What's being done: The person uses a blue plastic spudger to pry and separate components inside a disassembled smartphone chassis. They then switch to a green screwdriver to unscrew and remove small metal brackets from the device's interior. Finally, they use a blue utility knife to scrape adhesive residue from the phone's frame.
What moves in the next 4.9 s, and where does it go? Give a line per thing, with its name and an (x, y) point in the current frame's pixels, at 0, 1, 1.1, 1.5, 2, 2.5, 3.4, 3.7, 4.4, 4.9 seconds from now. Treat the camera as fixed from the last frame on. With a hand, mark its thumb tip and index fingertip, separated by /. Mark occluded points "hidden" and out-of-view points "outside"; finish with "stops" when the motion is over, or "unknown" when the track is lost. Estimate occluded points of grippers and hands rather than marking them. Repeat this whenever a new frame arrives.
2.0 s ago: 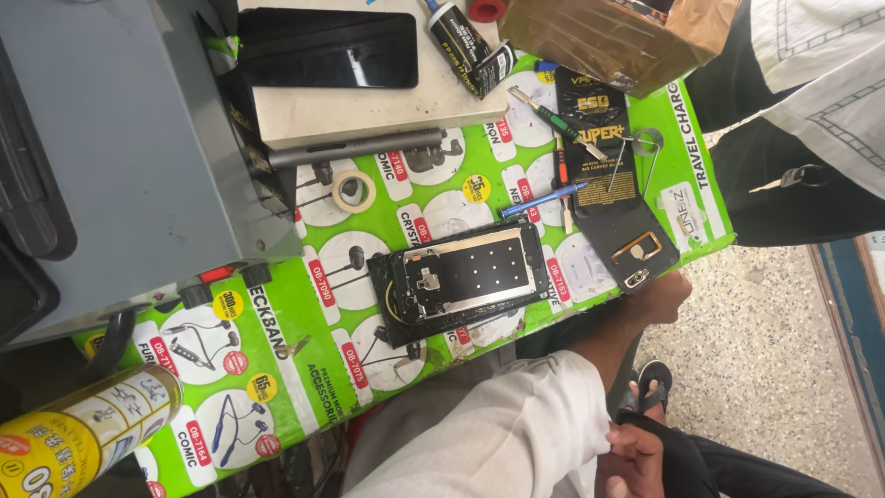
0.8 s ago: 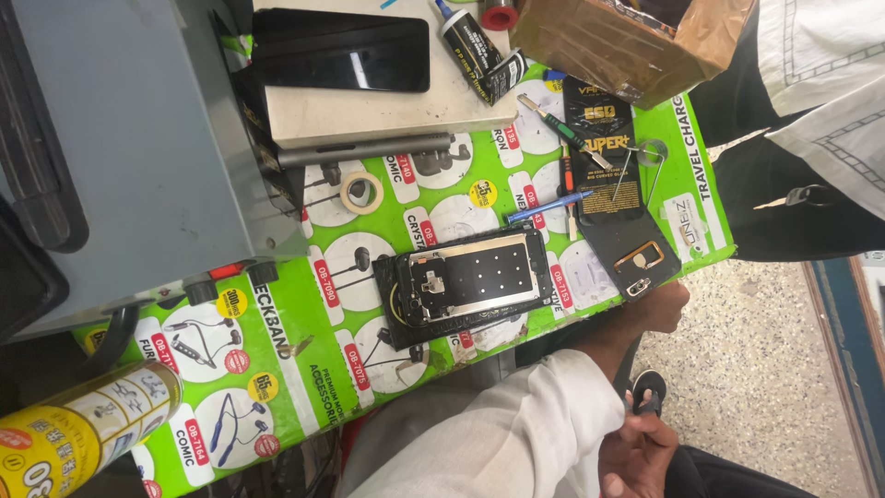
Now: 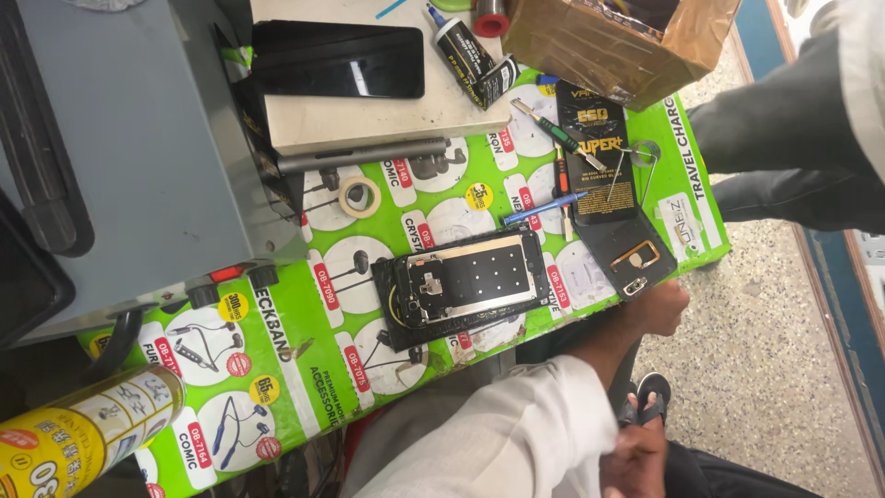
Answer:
green-handled metal pry tool: (557, 133) (557, 133) (557, 133) (557, 133) (557, 133) (557, 133) (629, 144) (627, 230) (600, 254) (592, 237)
left hand: (671, 313)/(669, 306) (676, 317)/(665, 312) (676, 319)/(666, 312) (685, 322)/(673, 317) (602, 425)/(624, 402) (427, 425)/(414, 383) (424, 342)/(400, 225) (421, 350)/(396, 224) (418, 355)/(410, 242) (417, 360)/(408, 243)
right hand: (605, 478)/(628, 434) outside/(630, 437) (607, 494)/(630, 431) (609, 451)/(631, 407) (742, 382)/(754, 387) (640, 243)/(645, 239) (605, 161)/(627, 150) (640, 300)/(625, 191) (561, 246)/(570, 233) (554, 240)/(560, 232)

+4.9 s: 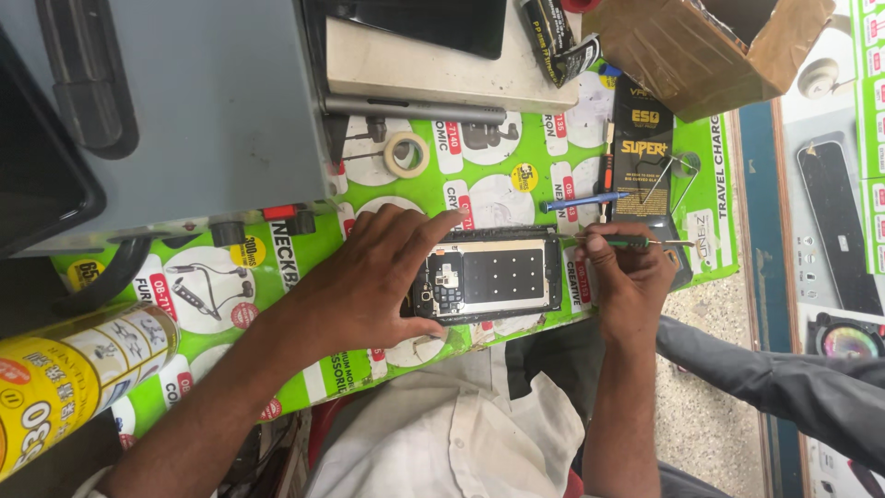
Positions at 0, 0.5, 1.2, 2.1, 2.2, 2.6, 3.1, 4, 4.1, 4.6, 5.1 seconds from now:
green-handled metal pry tool: (625, 242) (626, 240) (518, 220) (474, 234) (483, 227) (492, 252) (486, 249) (506, 258) (513, 256) (503, 241) (485, 256)
disassembled smartphone chassis: (488, 275) (489, 276) (479, 274) (469, 279) (467, 278) (455, 277) (455, 281) (465, 273) stops
left hand: (435, 340)/(455, 214) (437, 341)/(454, 208) (435, 340)/(439, 181) (433, 340)/(426, 167) (432, 337)/(423, 164) (421, 330)/(411, 165) (424, 334)/(409, 163) (427, 325)/(402, 155) (426, 327)/(404, 155) (428, 332)/(401, 151) (419, 326)/(408, 159)
right hand: (591, 238)/(597, 231) (590, 241)/(595, 232) (489, 237)/(489, 225) (439, 251)/(436, 236) (451, 243)/(452, 227) (451, 242)/(465, 238) (443, 244)/(455, 239) (468, 235)/(480, 242) (475, 235)/(484, 243) (463, 230)/(476, 230) (440, 256)/(451, 251)

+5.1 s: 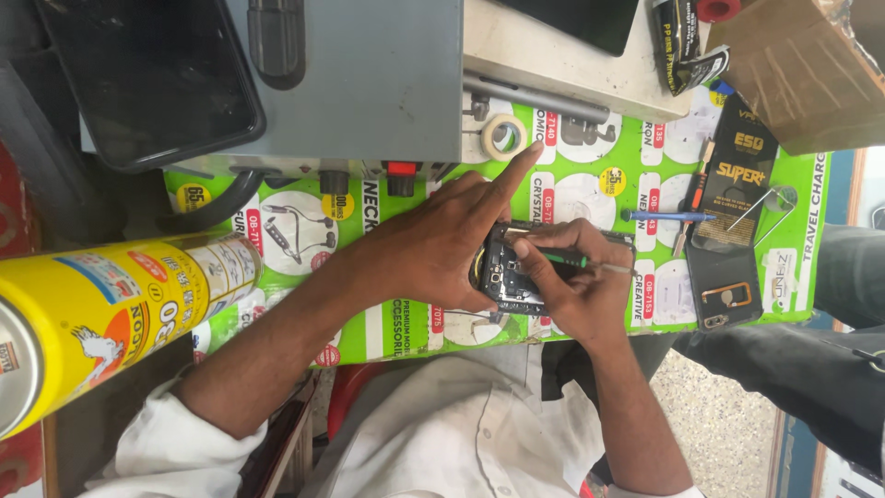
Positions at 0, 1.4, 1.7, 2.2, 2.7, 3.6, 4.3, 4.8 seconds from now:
green-handled metal pry tool: (567, 257) (604, 323) (654, 329) (617, 314) (566, 322) (562, 325) (589, 337) (617, 334)
disassembled smartphone chassis: (550, 271) (560, 269) (565, 270) stops
left hand: (486, 310)/(531, 144) (486, 306)/(525, 209) (487, 309)/(526, 229) stops
right hand: (521, 247)/(532, 245) (562, 315)/(578, 315) (616, 320)/(629, 319) (576, 316)/(585, 308) (526, 315)/(539, 308) (522, 314)/(533, 312) (559, 316)/(568, 319) (589, 318)/(597, 321)

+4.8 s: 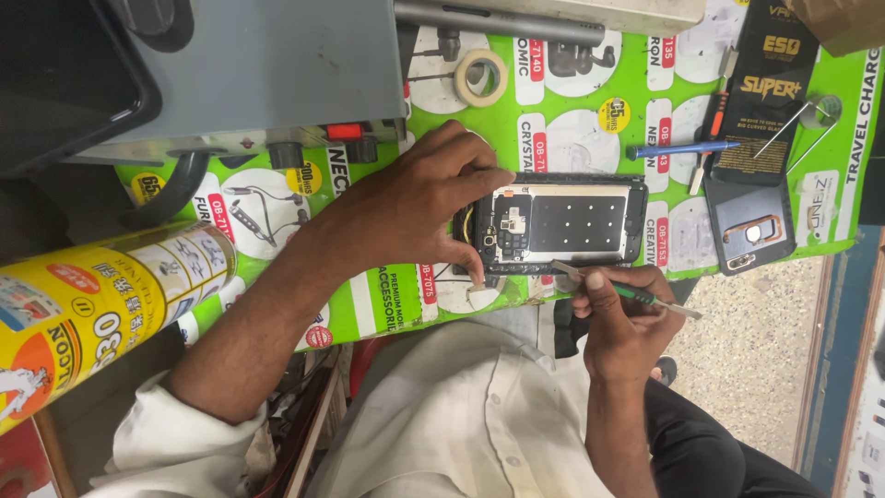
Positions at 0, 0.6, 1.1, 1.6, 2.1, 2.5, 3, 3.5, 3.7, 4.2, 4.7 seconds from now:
green-handled metal pry tool: (628, 290) (571, 288) (581, 286) (570, 281) (572, 281) (569, 286) (674, 319) (680, 330) (662, 343) (561, 338) (564, 337)
disassembled smartphone chassis: (564, 223) (561, 223) (561, 219) (559, 217) (562, 216) (558, 216) (567, 223) (581, 229) (585, 233) (571, 228) (564, 225)
left hand: (471, 285)/(509, 184) (471, 286)/(507, 181) (475, 283)/(503, 179) (470, 288)/(501, 180) (472, 286)/(502, 179) (475, 287)/(503, 179) (492, 306)/(509, 266) (503, 289)/(489, 278) (513, 234)/(480, 225) (491, 287)/(533, 176) (484, 286)/(533, 166)
right hand: (595, 274)/(604, 277) (532, 272)/(541, 269) (548, 270)/(555, 272) (535, 269)/(543, 268) (536, 268)/(542, 267) (533, 271)/(537, 272) (666, 305)/(664, 304) (668, 305)/(666, 307) (636, 307)/(650, 311) (528, 300)/(547, 299) (532, 300)/(551, 302)

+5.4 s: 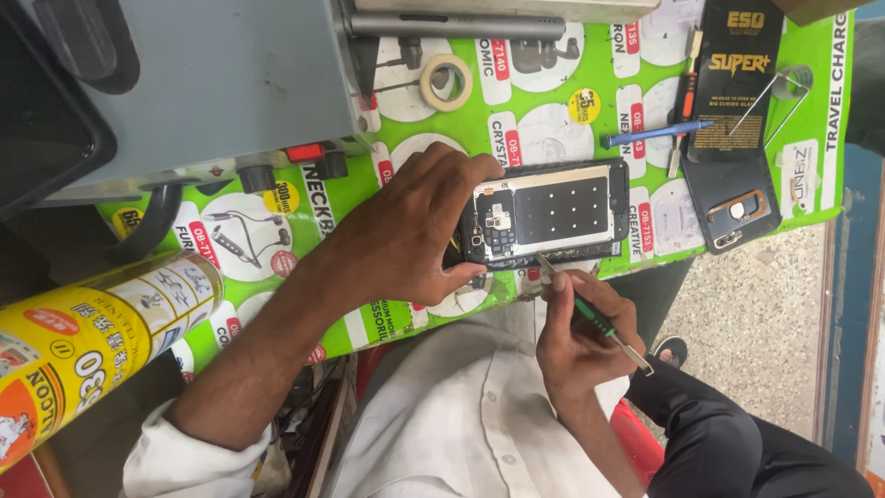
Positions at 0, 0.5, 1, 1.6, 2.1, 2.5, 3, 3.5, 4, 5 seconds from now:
green-handled metal pry tool: (595, 315) (583, 273) (610, 282) (670, 284) (682, 277) (636, 280) (635, 286) (606, 291) (597, 287) (622, 271)
disassembled smartphone chassis: (543, 213) (544, 216) (546, 217) (558, 217) (558, 214) (558, 215) (560, 216) (560, 221) (560, 216) (549, 216)
left hand: (475, 279)/(491, 169) (473, 278)/(491, 171) (475, 281)/(489, 175) (477, 279)/(492, 177) (479, 279)/(493, 176) (480, 281)/(495, 174) (480, 281)/(494, 178) (482, 280)/(491, 179) (482, 280)/(489, 186) (476, 279)/(478, 191)
right hand: (565, 282)/(581, 284) (547, 268)/(558, 262) (573, 270)/(582, 267) (634, 265)/(645, 266) (641, 261)/(651, 263) (601, 266)/(612, 265) (597, 271)/(607, 271) (567, 281)/(578, 276) (555, 276)/(564, 272) (582, 265)/(595, 265)

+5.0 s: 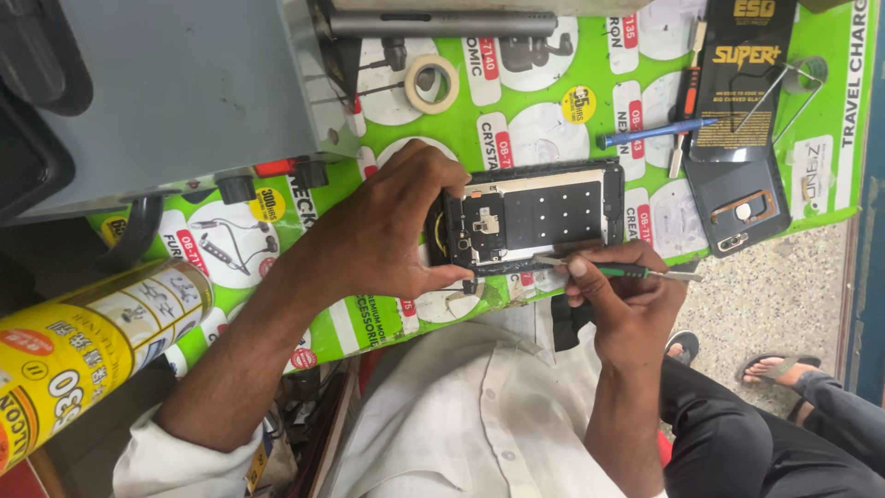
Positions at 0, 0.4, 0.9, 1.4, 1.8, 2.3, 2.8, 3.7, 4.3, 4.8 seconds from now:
green-handled metal pry tool: (619, 270) (604, 271) (594, 271) (619, 281) (603, 296) (599, 339) (650, 324) (695, 315) (654, 325) (648, 318)
left hand: (463, 281)/(459, 191) (459, 282)/(458, 195) (455, 280)/(454, 198) (455, 279)/(452, 200) (457, 282)/(455, 199) (460, 286)/(460, 205) (461, 281)/(453, 204) (461, 284)/(461, 203) (480, 283)/(492, 176) (481, 286)/(493, 178)
right hand: (577, 264)/(591, 263) (566, 263)/(575, 265) (552, 264)/(564, 262) (577, 268)/(593, 270) (568, 281)/(585, 279) (590, 300)/(609, 293) (629, 285)/(647, 284) (669, 281)/(691, 287) (625, 281)/(640, 280) (621, 289)/(637, 281)

